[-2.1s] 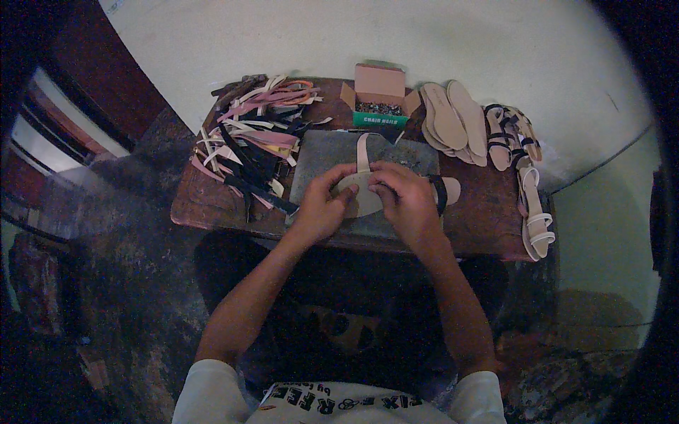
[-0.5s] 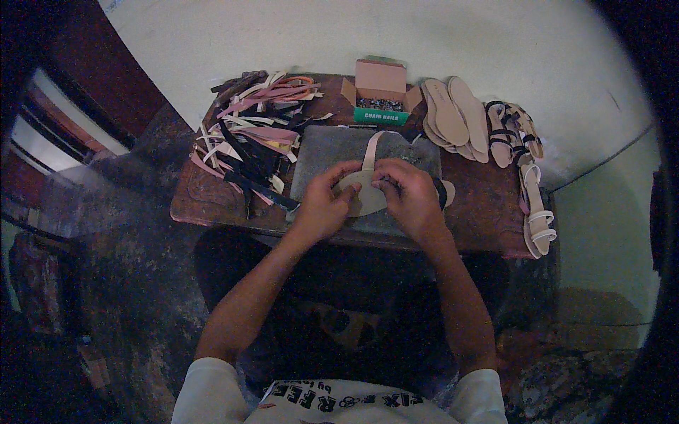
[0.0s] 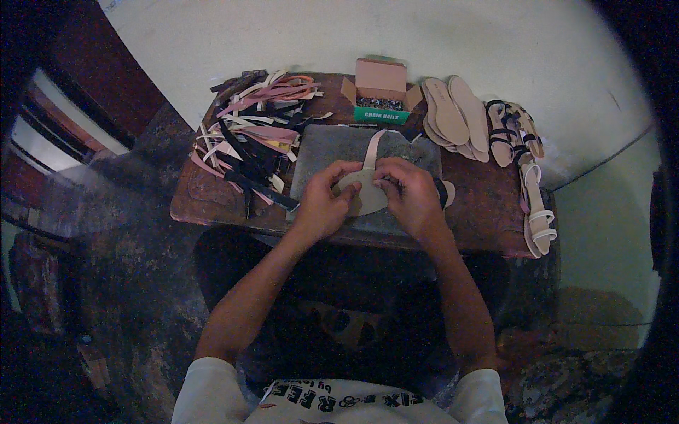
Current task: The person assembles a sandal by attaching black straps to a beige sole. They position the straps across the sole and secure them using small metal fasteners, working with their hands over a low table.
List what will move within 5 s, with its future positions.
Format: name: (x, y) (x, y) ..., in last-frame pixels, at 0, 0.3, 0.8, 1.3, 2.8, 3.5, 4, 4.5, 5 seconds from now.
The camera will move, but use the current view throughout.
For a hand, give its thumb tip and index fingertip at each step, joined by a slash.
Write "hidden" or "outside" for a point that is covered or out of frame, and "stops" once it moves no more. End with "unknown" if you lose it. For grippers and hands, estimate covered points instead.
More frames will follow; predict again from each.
black strap with beige lining: (381, 134) (383, 133) (403, 168) (394, 190) (374, 206) (372, 204) (379, 208) (405, 198) (393, 147)
right hand: (379, 185)/(379, 176) (379, 185)/(381, 174) (378, 186)/(386, 158) (381, 184)/(380, 167) (381, 185)/(380, 175) (384, 181)/(381, 173) (380, 182)/(380, 169) stops

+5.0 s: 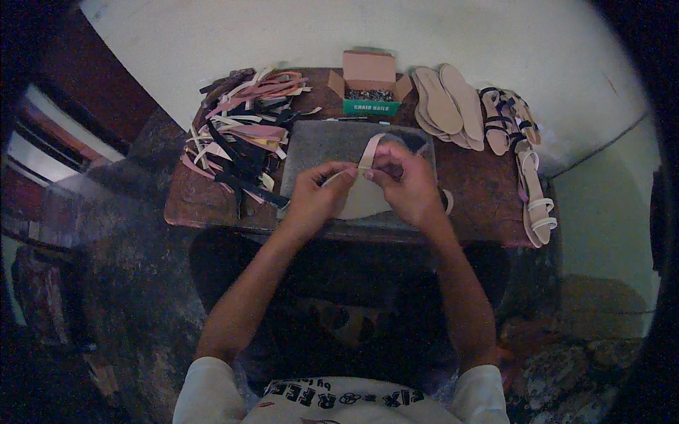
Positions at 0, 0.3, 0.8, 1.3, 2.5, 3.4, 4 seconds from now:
beige sandal sole: (372, 196) (373, 191) (367, 153) (351, 131) (345, 127) (354, 131) (362, 130)
black strap with beige lining: (383, 139) (387, 138) (351, 177) (338, 161) (340, 147) (344, 149) (336, 155)
left hand: (359, 178)/(358, 170) (358, 185)/(357, 167) (327, 163)/(328, 150) (316, 154)/(319, 149) (330, 161)/(322, 159) (337, 159)/(325, 156) (343, 169)/(336, 159)
right hand: (369, 177)/(375, 159) (376, 157)/(381, 139) (368, 180)/(349, 162) (359, 173)/(359, 165) (364, 165)/(367, 150) (367, 165)/(365, 152) (360, 169)/(360, 157)

